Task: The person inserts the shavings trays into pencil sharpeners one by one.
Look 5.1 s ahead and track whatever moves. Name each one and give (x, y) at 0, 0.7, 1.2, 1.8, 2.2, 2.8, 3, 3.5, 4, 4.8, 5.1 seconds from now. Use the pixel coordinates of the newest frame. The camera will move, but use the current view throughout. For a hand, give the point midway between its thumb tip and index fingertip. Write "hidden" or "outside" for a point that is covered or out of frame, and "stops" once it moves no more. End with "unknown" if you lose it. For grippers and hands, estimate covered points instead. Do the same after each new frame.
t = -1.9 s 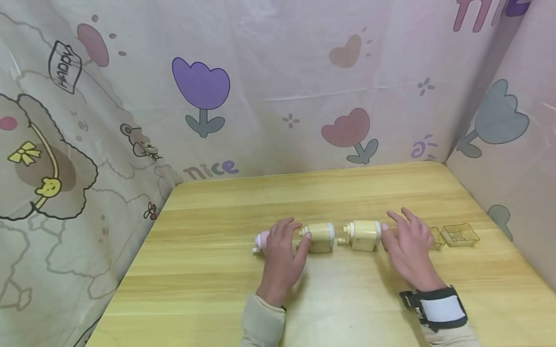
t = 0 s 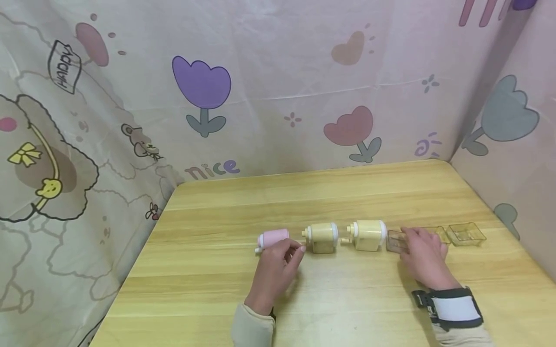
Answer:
pink pencil sharpener: (274, 239) (274, 239) (274, 239) (274, 239) (274, 239) (274, 239) (274, 239) (277, 241) (278, 245) (303, 264) (308, 265)
clear pinkish shavings tray: (397, 241) (396, 244) (393, 260) (372, 271) (363, 271) stops
left hand: (298, 252) (298, 254) (298, 254) (297, 253) (297, 252) (290, 239) (284, 236) (274, 243) (272, 245) (298, 263) (303, 264)
right hand: (399, 244) (395, 248) (387, 264) (373, 274) (365, 273) stops

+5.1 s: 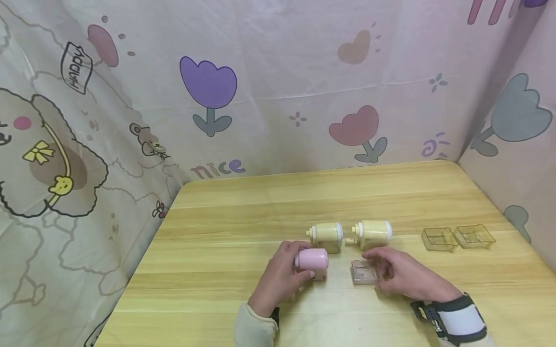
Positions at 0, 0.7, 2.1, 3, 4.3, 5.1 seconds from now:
clear pinkish shavings tray: (365, 272) (357, 269) (337, 270) (334, 272) (333, 272) hidden
right hand: (366, 275) (360, 274) (339, 272) (329, 270) (323, 269) (323, 270)

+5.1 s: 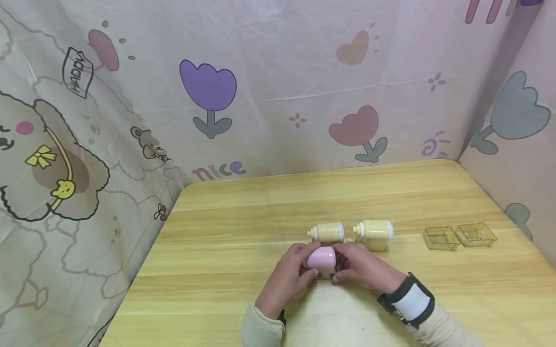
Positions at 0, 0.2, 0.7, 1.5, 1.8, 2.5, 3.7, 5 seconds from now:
pink pencil sharpener: (321, 261) (321, 261) (321, 261) (321, 261) (321, 261) (321, 261) (282, 237) (281, 237)
left hand: (314, 260) (314, 260) (314, 260) (314, 259) (314, 259) (314, 259) (272, 235) (321, 267)
right hand: (325, 270) (325, 270) (324, 270) (324, 271) (323, 270) (322, 271) (343, 270) (425, 238)

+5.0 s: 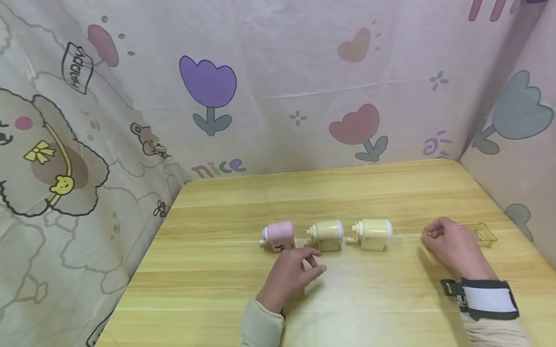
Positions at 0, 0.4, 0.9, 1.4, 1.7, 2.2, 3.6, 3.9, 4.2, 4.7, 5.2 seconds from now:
clear yellow shavings tray: (432, 236) (432, 236) (435, 238) (433, 238) (432, 238) (426, 236) (383, 278) (374, 280) (364, 275) (356, 274) (354, 272)
left hand: (319, 265) (318, 266) (318, 267) (317, 267) (317, 267) (317, 266) (317, 266) (317, 266) (317, 265) (317, 258) (318, 237)
right hand: (424, 238) (427, 231) (438, 238) (441, 240) (438, 240) (426, 238) (390, 281) (379, 283) (368, 278) (359, 276) (358, 275)

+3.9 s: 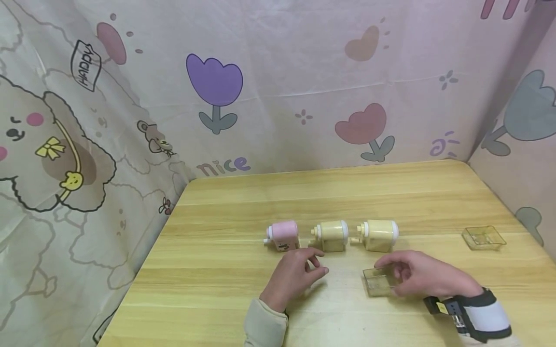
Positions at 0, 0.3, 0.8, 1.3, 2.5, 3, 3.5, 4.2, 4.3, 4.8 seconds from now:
yellow pencil sharpener: (332, 235) (332, 235) (332, 235) (332, 235) (328, 250) (330, 257) stops
clear yellow shavings tray: (380, 281) (369, 276) (362, 274) (360, 273) (360, 270) (362, 270) (362, 269) (358, 269) stops
left hand: (322, 266) (322, 265) (321, 258) (323, 237) (315, 249) (317, 256) (325, 255) stops
right hand: (383, 284) (373, 280) (364, 277) (362, 276) (361, 274) (364, 274) (363, 274) (360, 271) (359, 271) (358, 267)

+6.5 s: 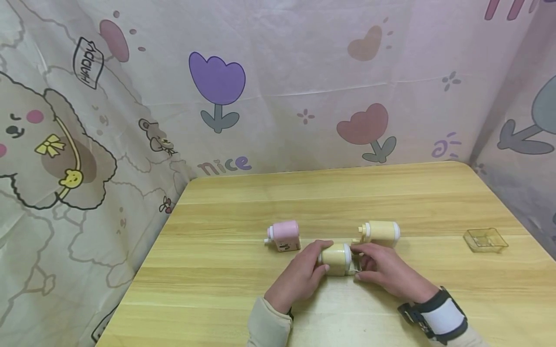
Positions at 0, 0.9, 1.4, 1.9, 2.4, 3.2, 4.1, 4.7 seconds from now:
right hand: (350, 265) (347, 266) (346, 266) (344, 270) (341, 270) (339, 268) stops

